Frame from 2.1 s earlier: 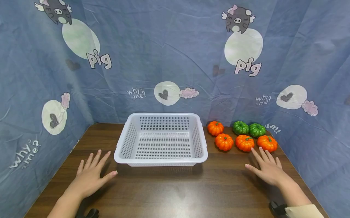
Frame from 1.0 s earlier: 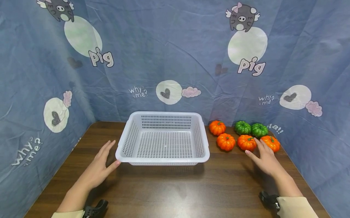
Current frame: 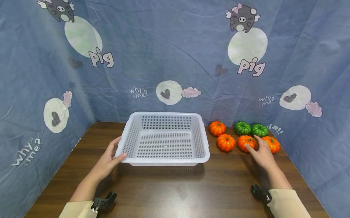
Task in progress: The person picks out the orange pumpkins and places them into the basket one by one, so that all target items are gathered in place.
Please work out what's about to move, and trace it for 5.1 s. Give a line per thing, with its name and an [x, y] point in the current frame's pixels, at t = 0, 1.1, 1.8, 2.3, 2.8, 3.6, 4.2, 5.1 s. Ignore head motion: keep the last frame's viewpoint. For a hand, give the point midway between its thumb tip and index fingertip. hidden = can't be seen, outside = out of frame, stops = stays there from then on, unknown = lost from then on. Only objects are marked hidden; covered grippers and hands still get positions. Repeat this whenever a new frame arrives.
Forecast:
small orange pumpkin: [247, 144] [247, 144] [247, 144] [248, 144] [248, 143] [234, 138] [215, 136] [185, 135]
right hand: [244, 140] [242, 141] [242, 142] [244, 142] [243, 141] [231, 136] [212, 135] [181, 134]

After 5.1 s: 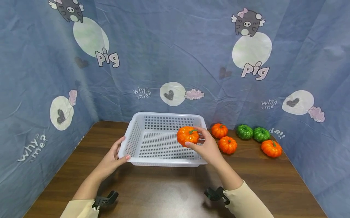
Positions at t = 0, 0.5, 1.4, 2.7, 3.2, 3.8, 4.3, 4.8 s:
small orange pumpkin: [188, 136] [173, 135] [151, 138] [147, 148] stops
right hand: [184, 135] [169, 133] [146, 135] [143, 144] [144, 145] [144, 145] [144, 140] [148, 138]

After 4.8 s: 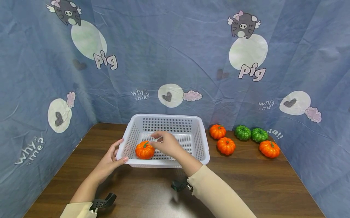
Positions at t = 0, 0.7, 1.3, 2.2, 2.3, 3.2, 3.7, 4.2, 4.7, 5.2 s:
right hand: [146, 140] [156, 143] [173, 142] [204, 138] [207, 137] [224, 140] [224, 142] [223, 142] stops

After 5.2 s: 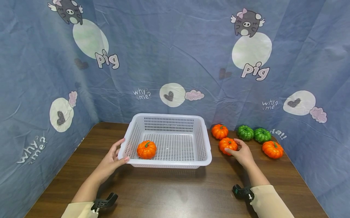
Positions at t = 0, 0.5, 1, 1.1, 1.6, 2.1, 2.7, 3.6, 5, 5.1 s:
small orange pumpkin: [228, 147] [229, 147] [230, 145] [230, 145] [231, 143] [225, 139] [212, 133] [190, 124] [163, 126] [162, 127]
right hand: [224, 143] [224, 144] [226, 142] [226, 142] [227, 140] [222, 136] [209, 130] [187, 121] [158, 123] [157, 124]

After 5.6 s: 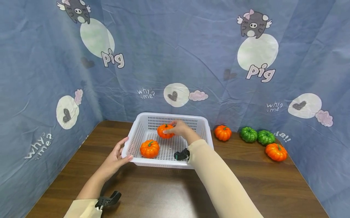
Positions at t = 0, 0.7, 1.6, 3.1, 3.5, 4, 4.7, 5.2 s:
right hand: [162, 128] [162, 133] [161, 133] [174, 134] [181, 137] [192, 139] [211, 138] [222, 135]

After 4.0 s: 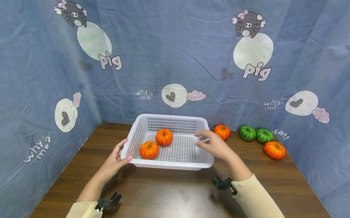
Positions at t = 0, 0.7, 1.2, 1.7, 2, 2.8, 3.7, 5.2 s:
right hand: [190, 139] [209, 138] [221, 134] [223, 132] [222, 132] [219, 130] [218, 130] [224, 132]

